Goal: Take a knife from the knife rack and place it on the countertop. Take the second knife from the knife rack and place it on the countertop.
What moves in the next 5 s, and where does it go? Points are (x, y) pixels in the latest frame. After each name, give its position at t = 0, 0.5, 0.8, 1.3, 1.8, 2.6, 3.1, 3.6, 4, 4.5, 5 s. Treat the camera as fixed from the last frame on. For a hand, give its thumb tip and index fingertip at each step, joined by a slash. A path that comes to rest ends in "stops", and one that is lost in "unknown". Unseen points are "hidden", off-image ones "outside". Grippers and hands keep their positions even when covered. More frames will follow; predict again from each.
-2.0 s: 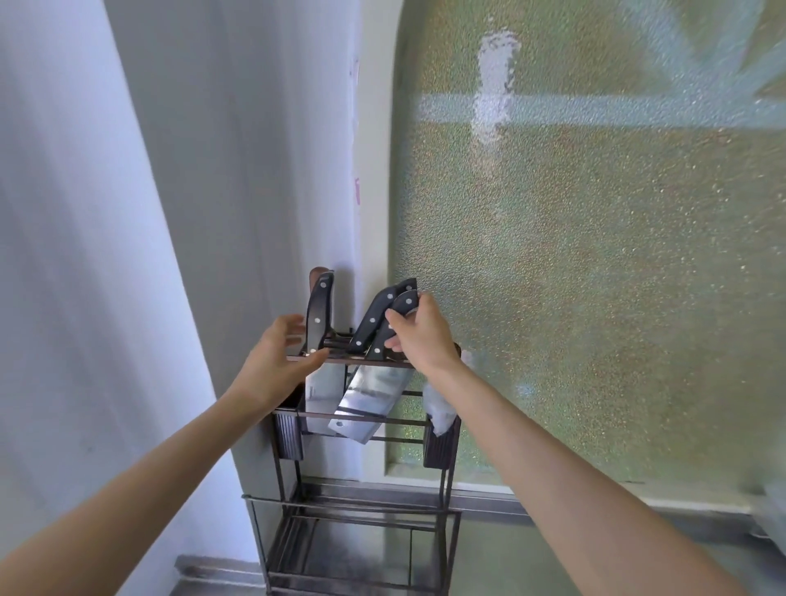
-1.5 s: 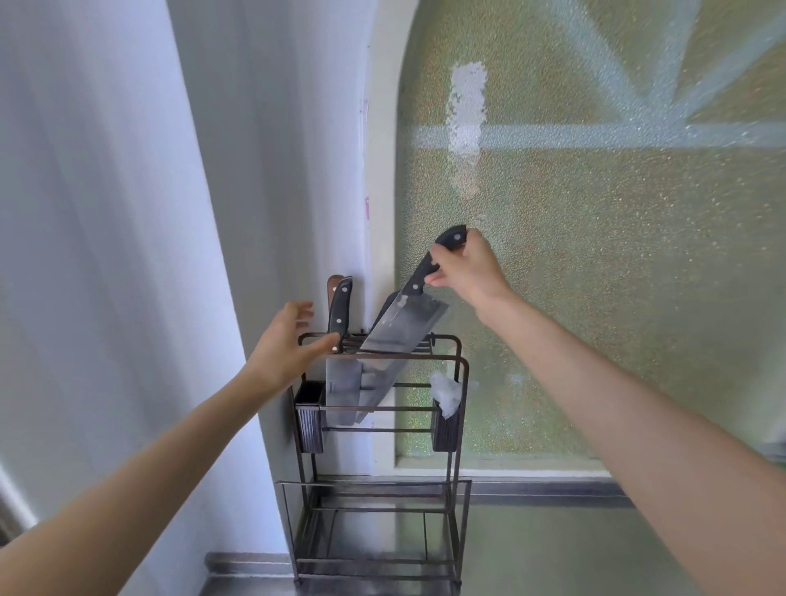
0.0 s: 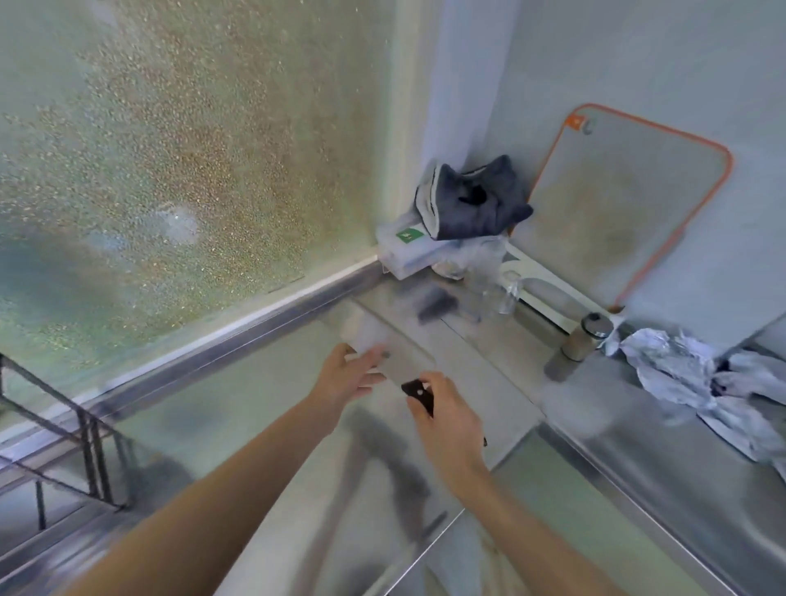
black-handled cleaver: (402, 370) (427, 336) (416, 321) (412, 322) (410, 320) hidden hidden hidden hidden hidden hidden
narrow black-handled knife: outside outside outside outside outside outside outside outside hidden hidden (181, 235)
left hand: (381, 351)/(371, 352) (376, 366)/(358, 340) (379, 370)/(355, 339) (379, 371)/(356, 338) (376, 361)/(351, 334) outside outside outside outside unknown
right hand: (417, 391)/(422, 375) (436, 349)/(439, 347) (425, 336)/(428, 332) (421, 336)/(425, 332) (412, 335)/(424, 321) outside unknown

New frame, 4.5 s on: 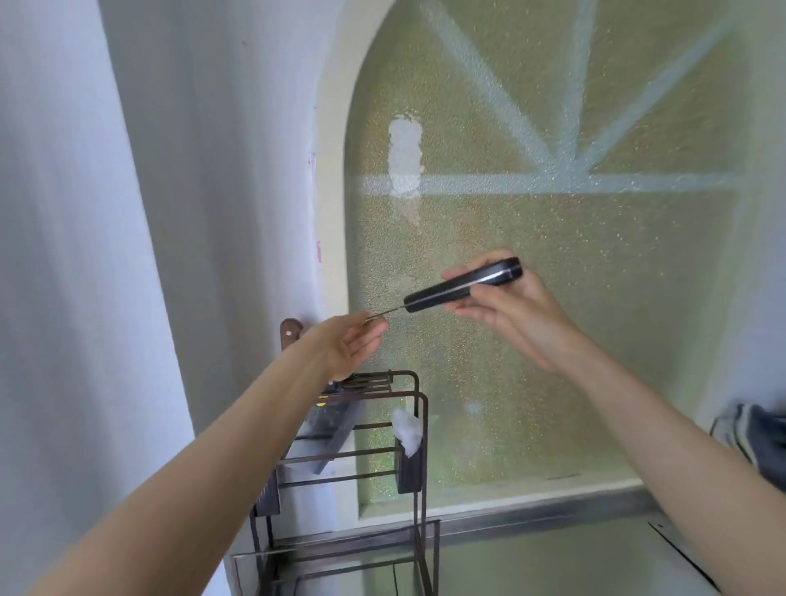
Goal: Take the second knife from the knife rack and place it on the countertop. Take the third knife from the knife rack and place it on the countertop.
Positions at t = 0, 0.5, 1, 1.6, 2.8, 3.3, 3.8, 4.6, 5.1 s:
narrow black-handled knife: (399, 308) (611, 425) (691, 567) (685, 588) (679, 580) stops
black-handled cleaver with yellow sticker: (329, 399) (329, 399) (329, 399) (329, 399) (329, 399) (329, 399) (329, 399) (335, 372) (433, 312)
left hand: (377, 318)/(380, 322) (592, 411)/(579, 400) (679, 568)/(637, 535) outside/(623, 573) (640, 569)/(599, 522) (523, 428)/(495, 396) (315, 421)/(299, 389) (297, 433)/(294, 384) (380, 305)/(396, 337)
right hand: (469, 302)/(470, 283) (656, 482)/(654, 462) outside outside (672, 564)/(677, 542) (540, 420)/(533, 393) (356, 369)/(350, 338) (344, 333)/(344, 316) (468, 286)/(474, 267)

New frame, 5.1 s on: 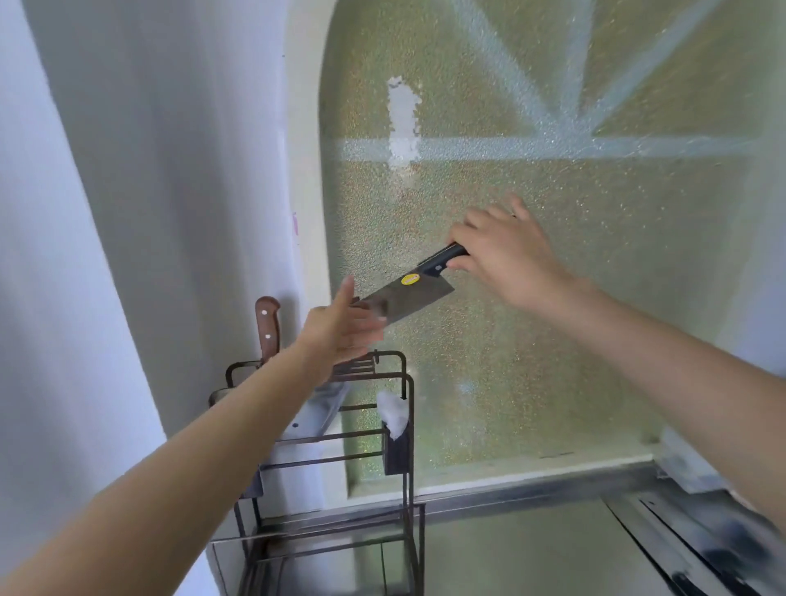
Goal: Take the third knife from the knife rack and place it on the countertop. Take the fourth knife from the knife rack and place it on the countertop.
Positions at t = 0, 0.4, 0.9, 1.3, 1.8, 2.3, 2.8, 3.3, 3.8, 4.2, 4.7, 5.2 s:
black-handled cleaver with yellow sticker: (415, 289) (582, 372) (670, 529) (651, 585) (626, 572) (623, 569) (627, 557) stops
black-handled cleaver with yellow sticker: (325, 393) (325, 393) (325, 393) (325, 393) (325, 393) (325, 393) (325, 393) (325, 393) (326, 373) (335, 330) (459, 316) (596, 455)
left hand: (359, 282)/(378, 316) (535, 368)/(548, 368) (633, 499)/(628, 502) outside/(583, 552) outside/(584, 553) outside/(584, 553) (528, 511)/(523, 474) (330, 410)/(324, 372) (288, 414)/(292, 367) (283, 416)/(290, 367) (398, 301)/(409, 330) (540, 419)/(528, 407)
right hand: (454, 260)/(461, 239) (638, 419)/(639, 396) (694, 578)/(680, 562) outside outside outside (575, 501)/(564, 482) (388, 360)/(381, 338) (337, 327)/(338, 315) (350, 274)/(353, 264) (529, 293)/(532, 279) (617, 532)/(622, 481)

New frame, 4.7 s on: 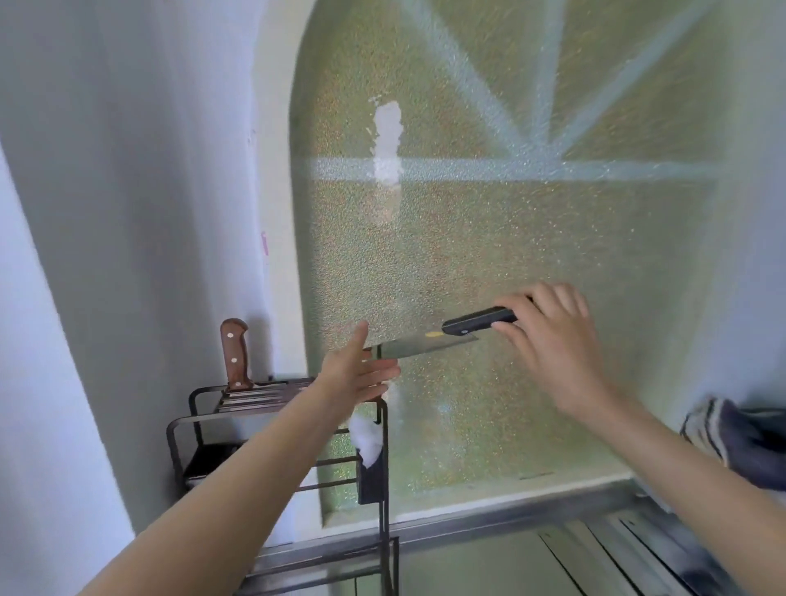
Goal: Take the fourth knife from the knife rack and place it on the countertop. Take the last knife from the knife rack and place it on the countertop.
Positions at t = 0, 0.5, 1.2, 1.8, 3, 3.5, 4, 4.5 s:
black-handled cleaver with yellow sticker: (430, 340) (566, 481) outside outside stops
wooden-handled cleaver: (246, 401) (246, 401) (246, 401) (246, 401) (246, 401) (246, 401) (249, 399) (256, 348)
left hand: (369, 323)/(382, 352) (517, 442)/(505, 429) outside/(486, 584) outside/(483, 584) (484, 493)/(477, 456) (244, 434)/(236, 389) (210, 441)/(218, 397) (204, 449)/(217, 399)
right hand: (499, 318)/(503, 302) (594, 563)/(599, 507) outside outside (514, 469)/(509, 455) (309, 376)/(302, 351) (218, 348)/(229, 329) (236, 276)/(248, 266)

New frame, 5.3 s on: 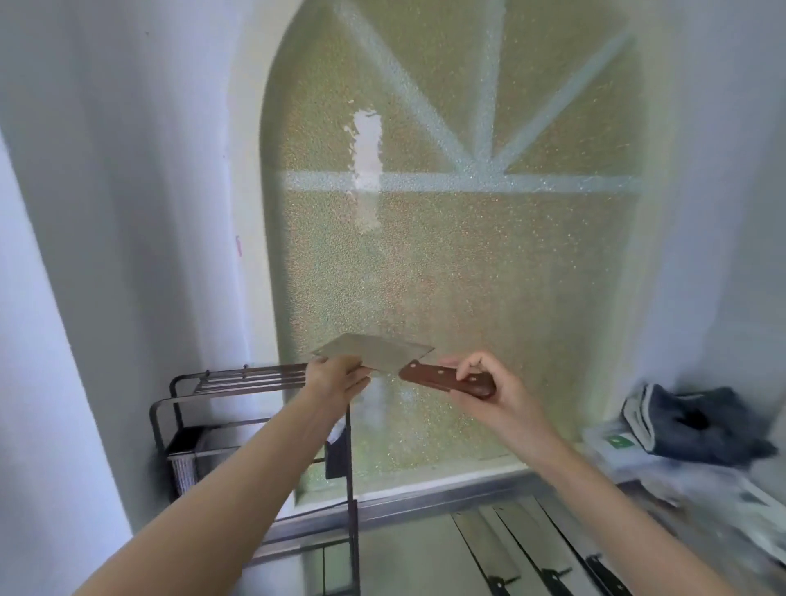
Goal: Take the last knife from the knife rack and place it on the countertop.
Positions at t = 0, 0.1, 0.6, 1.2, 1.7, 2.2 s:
wooden-handled cleaver: (392, 360) (427, 386) (463, 571) (446, 583) (442, 575) (440, 575)
left hand: (359, 364)/(357, 356) (389, 384)/(376, 373) (435, 555)/(416, 520) outside/(408, 571) outside/(409, 568) outside/(413, 564)
right hand: (450, 396)/(457, 384) (489, 452)/(494, 437) outside outside outside outside

